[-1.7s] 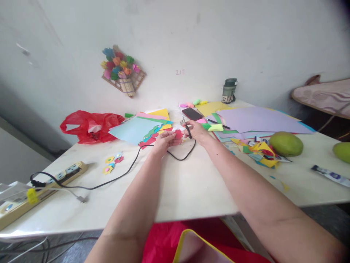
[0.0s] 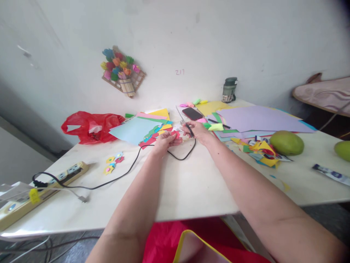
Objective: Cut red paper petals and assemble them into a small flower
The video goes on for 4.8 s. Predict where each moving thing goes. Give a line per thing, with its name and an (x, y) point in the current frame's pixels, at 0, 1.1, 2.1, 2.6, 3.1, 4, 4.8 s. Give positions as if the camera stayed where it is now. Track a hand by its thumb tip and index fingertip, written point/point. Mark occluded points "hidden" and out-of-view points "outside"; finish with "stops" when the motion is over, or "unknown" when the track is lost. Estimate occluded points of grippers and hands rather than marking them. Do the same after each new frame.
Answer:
black-handled scissors: (186, 125) (186, 136) stops
right hand: (179, 129)/(183, 127) (182, 141)/(186, 141) stops

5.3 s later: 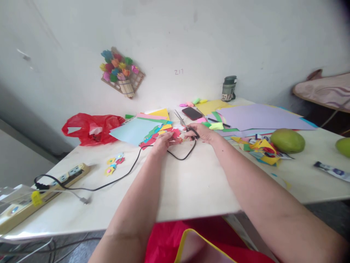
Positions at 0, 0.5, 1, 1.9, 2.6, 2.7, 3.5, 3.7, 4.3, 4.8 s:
black-handled scissors: (186, 127) (186, 124) (185, 124) (182, 129) (195, 123) (197, 125) (202, 126) (203, 121) (215, 123) (220, 118)
red paper flower: (176, 134) (178, 132) (178, 132) (178, 137) (176, 136) (176, 135) (169, 139) (168, 140) (173, 136) (176, 136)
left hand: (174, 133)/(174, 135) (174, 132)/(175, 134) (171, 129)/(176, 133) (174, 133)/(173, 134) (175, 135)/(172, 136) (175, 134)/(171, 135) (170, 131)/(167, 133) (171, 132)/(168, 134) (173, 133)/(170, 135) (176, 134)/(173, 136)
right hand: (183, 135)/(184, 131) (181, 134)/(183, 128) (182, 133)/(182, 126) (181, 136)/(179, 129) (193, 128)/(195, 124) (195, 129)/(197, 127) (202, 130)/(203, 127) (203, 126)/(205, 124) (216, 125)/(218, 124) (218, 121)/(220, 119)

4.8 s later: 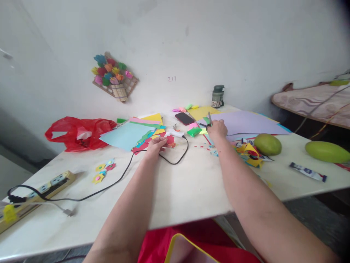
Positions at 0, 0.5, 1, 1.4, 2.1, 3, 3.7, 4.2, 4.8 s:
black-handled scissors: (210, 123) (213, 127) (214, 129) (213, 128) (213, 131) stops
yellow clay packet: (203, 131) (203, 131) (203, 131) (203, 131) (203, 130) (191, 129) (181, 137) stops
left hand: (169, 139)/(167, 141) (174, 139)/(171, 141) stops
right hand: (208, 126)/(210, 124) (213, 130)/(214, 129) (212, 132)/(214, 130) (210, 128)/(209, 126) (203, 134)/(200, 129) (192, 127)/(191, 123) (179, 135)/(180, 133) (182, 135)/(181, 132) (184, 137)/(182, 132)

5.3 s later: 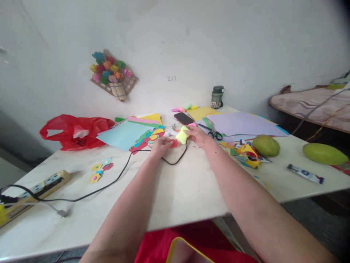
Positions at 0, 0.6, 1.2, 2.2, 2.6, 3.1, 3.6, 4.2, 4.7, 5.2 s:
red paper flower: (173, 144) (178, 150) stops
yellow clay packet: (183, 135) (178, 136) (177, 136) (177, 137) (177, 138) stops
right hand: (183, 132)/(182, 128) (180, 135)/(180, 131) (177, 133)/(177, 132) (174, 134)/(176, 133) stops

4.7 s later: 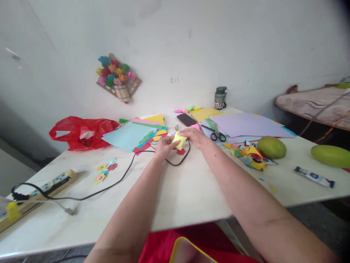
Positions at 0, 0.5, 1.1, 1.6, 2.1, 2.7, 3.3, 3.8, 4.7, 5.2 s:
yellow clay packet: (179, 140) (179, 141) (180, 141) (179, 142) (179, 142) (178, 141) (174, 136) (186, 132) (208, 137) (208, 137)
small bit of yellow clay: hidden hidden hidden hidden hidden (182, 127) (186, 132) (198, 121) (194, 124) (184, 130)
left hand: (182, 142)/(178, 142) (181, 142)/(178, 142) (181, 141)/(178, 142) (182, 142)/(179, 143) (180, 142)/(178, 143) (178, 140)/(176, 142) (174, 137)/(172, 137) (186, 134)/(183, 135) (194, 127)/(193, 131) (184, 127)/(185, 134)
right hand: (178, 135)/(178, 134) (178, 135)/(178, 134) (176, 135)/(178, 134) (177, 136)/(178, 134) (176, 135)/(178, 133) (181, 125)/(181, 127) (191, 128)/(190, 127) (198, 119)/(199, 120) (192, 121)/(194, 125) (182, 128)/(184, 133)

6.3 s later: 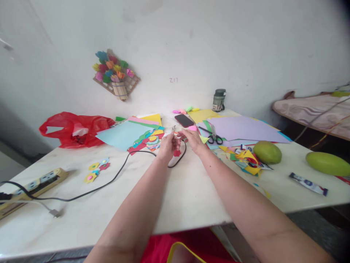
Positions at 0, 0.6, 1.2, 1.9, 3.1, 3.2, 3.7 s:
red paper flower: (177, 153) (177, 153) (177, 153) (177, 153) (179, 142) (179, 141) (179, 138)
small bit of yellow clay: (176, 133) (176, 131) (183, 132) (184, 132) (185, 131) (184, 131) (180, 136)
left hand: (175, 129)/(176, 138) (175, 127)/(181, 139) (173, 131)/(176, 140) (177, 140)/(175, 144) (181, 140)/(175, 139) (181, 139)/(175, 137) (179, 138)/(175, 136)
right hand: (181, 128)/(177, 133) (176, 131)/(176, 135) (181, 129)/(182, 134) (182, 129)/(182, 135) (183, 129)/(185, 134) (183, 130)/(184, 134) (178, 136)/(180, 137)

